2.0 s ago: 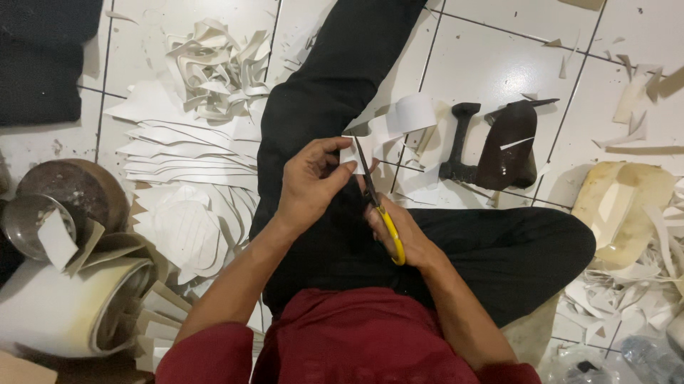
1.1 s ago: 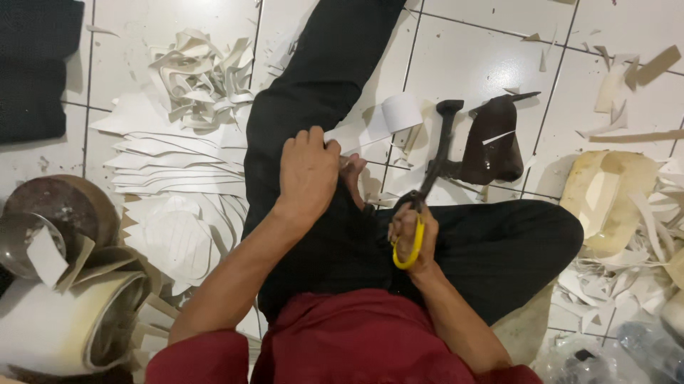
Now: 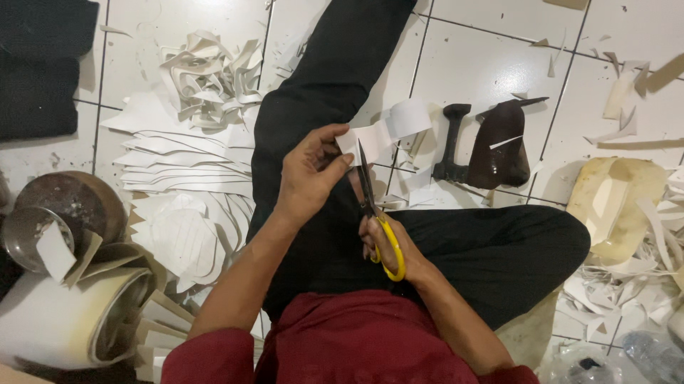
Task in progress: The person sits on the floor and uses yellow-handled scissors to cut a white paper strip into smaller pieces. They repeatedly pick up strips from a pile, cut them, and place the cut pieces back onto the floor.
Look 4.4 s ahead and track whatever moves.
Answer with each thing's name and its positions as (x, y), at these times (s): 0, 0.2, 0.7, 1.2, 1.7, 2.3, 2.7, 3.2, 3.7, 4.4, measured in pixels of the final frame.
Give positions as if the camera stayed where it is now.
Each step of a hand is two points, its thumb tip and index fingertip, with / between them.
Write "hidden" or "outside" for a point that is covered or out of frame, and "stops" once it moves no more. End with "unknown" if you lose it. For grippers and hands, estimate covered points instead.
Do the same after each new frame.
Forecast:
yellow-handled scissors: (374, 213) (373, 214) (371, 214) (373, 215) (372, 209) (429, 216) (414, 210) (376, 218) (371, 218) (372, 212)
curled white paper strip: (385, 130) (382, 131) (381, 131) (382, 130) (397, 122) (397, 122) (396, 127) (373, 136) (369, 130) (378, 136)
left hand: (348, 156)/(344, 127) (346, 159)/(341, 131) (347, 160)/(339, 134) (345, 161)/(338, 135) (350, 171)/(342, 143) (373, 154)/(379, 130) (345, 158)/(345, 155) (325, 151)/(322, 132) (328, 144)/(320, 118) (340, 160)/(335, 132)
right hand: (371, 219)/(361, 235) (367, 219)/(359, 235) (364, 219)/(359, 233) (365, 219)/(365, 236) (363, 213)/(364, 233) (415, 217)/(407, 227) (398, 214)/(396, 223) (370, 226)/(372, 243) (362, 228)/(367, 244) (367, 219)/(367, 234)

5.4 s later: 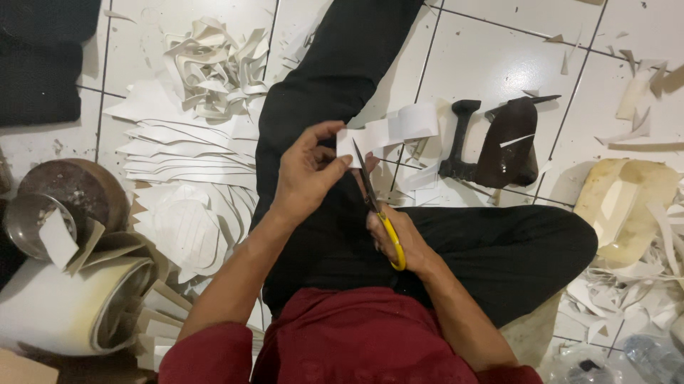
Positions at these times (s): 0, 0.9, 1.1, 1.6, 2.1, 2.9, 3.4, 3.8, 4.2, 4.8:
yellow-handled scissors: (377, 209) (439, 213) (414, 203) (382, 221) (383, 211) (381, 210) (383, 210) (381, 204) (441, 213) (411, 203)
curled white paper strip: (388, 130) (397, 127) (396, 125) (388, 122) (399, 127) (397, 128) (403, 126) stops
left hand: (348, 159)/(341, 126) (373, 156)/(362, 130) (358, 150)/(348, 142) (349, 130)/(347, 103) (361, 152)/(360, 123) (359, 153)/(353, 125) (357, 154)/(352, 126) (361, 163)/(355, 135) (394, 179)/(404, 146) (354, 154)/(347, 142)
right hand: (369, 216)/(375, 234) (423, 212)/(414, 221) (402, 208)/(397, 217) (380, 230)/(371, 246) (379, 216)/(368, 230) (376, 215)/(367, 230) (376, 214)/(373, 234) (376, 207)/(371, 227) (428, 216)/(412, 223) (399, 207)/(395, 217)

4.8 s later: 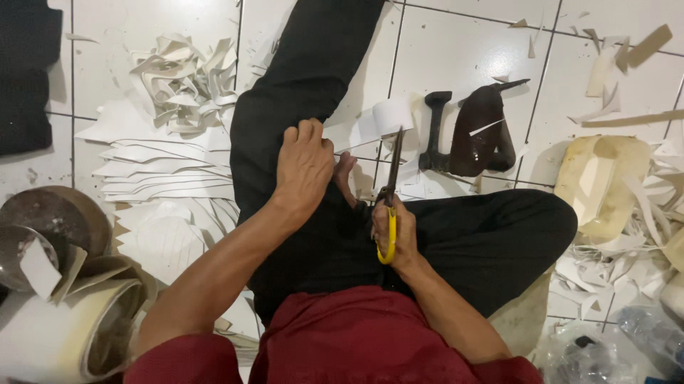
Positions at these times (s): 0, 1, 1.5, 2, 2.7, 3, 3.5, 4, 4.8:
yellow-handled scissors: (389, 199) (357, 218) (361, 204) (358, 204) (360, 205) (353, 202) (387, 199) (391, 197) (361, 209)
curled white paper strip: (371, 124) (357, 123) (360, 129) (359, 131) (358, 131) (368, 130) (357, 132) (353, 135) (360, 130)
left hand: (328, 156)/(320, 145) (314, 136)/(312, 115) (320, 150)/(315, 122) (317, 153)/(315, 124) (315, 153)/(311, 124) (323, 164)/(320, 137) (319, 166)/(318, 145) (331, 160)/(318, 141) (332, 148)/(328, 121)
right hand: (377, 205)/(375, 216) (352, 227)/(350, 242) (353, 210)/(352, 223) (352, 210)/(351, 225) (355, 211)/(363, 231) (345, 207)/(349, 223) (374, 205)/(375, 216) (377, 204)/(378, 219) (357, 216)/(349, 229)

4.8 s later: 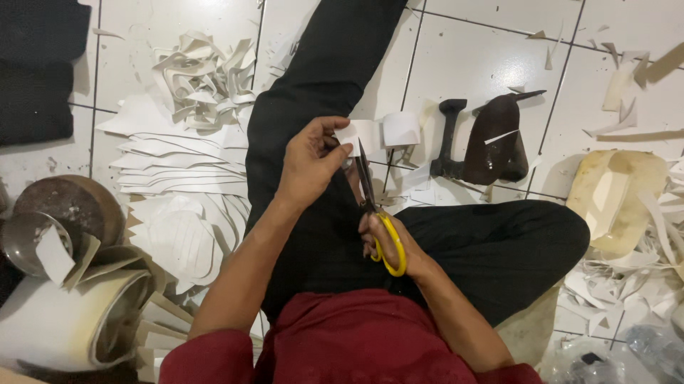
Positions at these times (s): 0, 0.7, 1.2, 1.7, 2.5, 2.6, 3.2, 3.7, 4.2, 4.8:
yellow-handled scissors: (373, 211) (373, 210) (373, 209) (374, 210) (420, 208) (442, 211) (378, 220) (375, 207) stops
small white paper piece: hidden hidden hidden (344, 143) (358, 145) (401, 171) hidden hidden hidden hidden
left hand: (348, 149)/(346, 122) (351, 154)/(347, 130) (351, 155)/(346, 131) (348, 155)/(341, 128) (363, 163)/(359, 133) (392, 184)/(396, 149) (333, 133)/(337, 114) (348, 151)/(343, 118) (348, 154)/(345, 122) (350, 155)/(347, 125)
right hand: (369, 218)/(359, 231) (366, 213)/(361, 229) (364, 214)/(362, 227) (365, 213)/(367, 233) (414, 205)/(405, 214) (429, 211)/(416, 218) (368, 230)/(361, 243) (368, 214)/(366, 228) stops

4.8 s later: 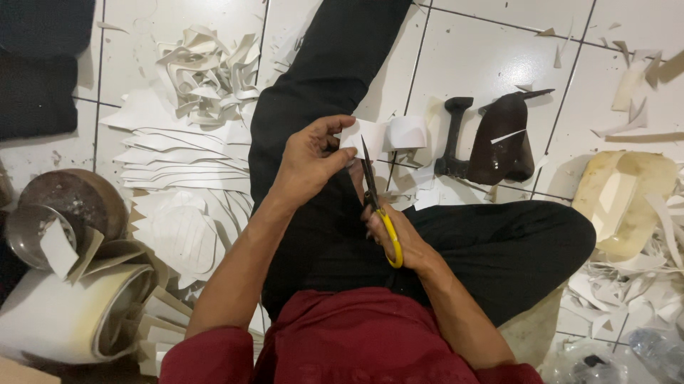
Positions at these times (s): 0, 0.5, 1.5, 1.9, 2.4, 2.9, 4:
yellow-handled scissors: (377, 205) (381, 207) (393, 202) (424, 199) (428, 198) (426, 198) (386, 211)
curled white paper strip: (383, 135) (387, 134) (397, 138) (397, 138) (429, 140) (409, 132) (398, 133)
small white paper piece: hidden (349, 141) (308, 116) (264, 68) stops
left hand: (354, 153)/(351, 123) (352, 150)/(348, 123) (305, 111)/(296, 88) (364, 113)/(364, 84) (411, 148)/(428, 124) (379, 118)/(382, 100) (363, 138)/(365, 112)
right hand: (371, 214)/(366, 223) (374, 213)/(376, 231) (384, 207)/(382, 222) (414, 202)/(403, 213) (417, 205)/(403, 213) (413, 204)/(400, 214) (384, 218)/(365, 232)

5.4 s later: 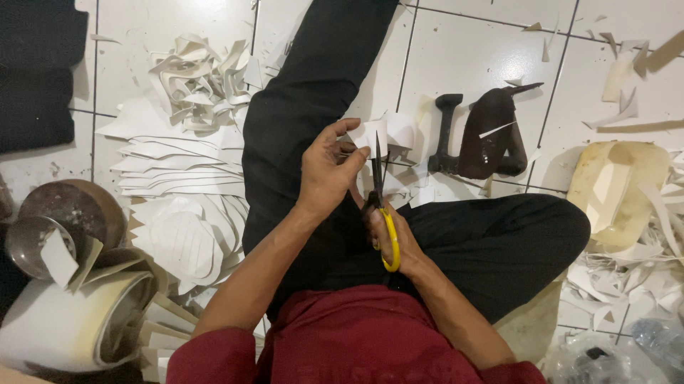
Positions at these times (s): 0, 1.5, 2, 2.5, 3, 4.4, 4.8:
yellow-handled scissors: (382, 206) (383, 203) (379, 199) (435, 206) (383, 206) stops
left hand: (365, 152)/(356, 123) (364, 157)/(359, 128) (359, 163)/(355, 133) (389, 184)/(392, 151) (342, 133)/(346, 125) (349, 146)/(346, 119) (352, 149)/(350, 121)
right hand: (369, 209)/(367, 225) (374, 205)/(369, 222) (371, 201)/(369, 223) (423, 209)/(412, 214) (377, 214)/(371, 227) (369, 210)/(367, 226) (370, 209)/(372, 227)

